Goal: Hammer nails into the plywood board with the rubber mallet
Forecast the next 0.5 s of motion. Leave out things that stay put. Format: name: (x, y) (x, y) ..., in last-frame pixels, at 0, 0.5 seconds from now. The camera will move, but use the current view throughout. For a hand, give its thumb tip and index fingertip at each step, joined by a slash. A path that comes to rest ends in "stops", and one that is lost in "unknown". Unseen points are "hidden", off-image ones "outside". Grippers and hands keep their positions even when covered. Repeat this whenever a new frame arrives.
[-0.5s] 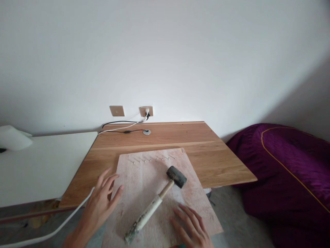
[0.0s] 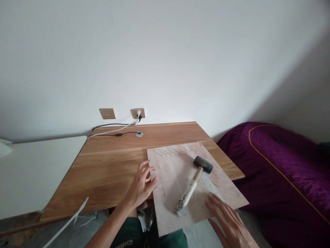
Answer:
plywood board: (187, 180) (204, 172)
left hand: (157, 178)/(157, 172) (170, 177)/(172, 171)
right hand: (212, 220)/(205, 201) (232, 209)/(223, 194)

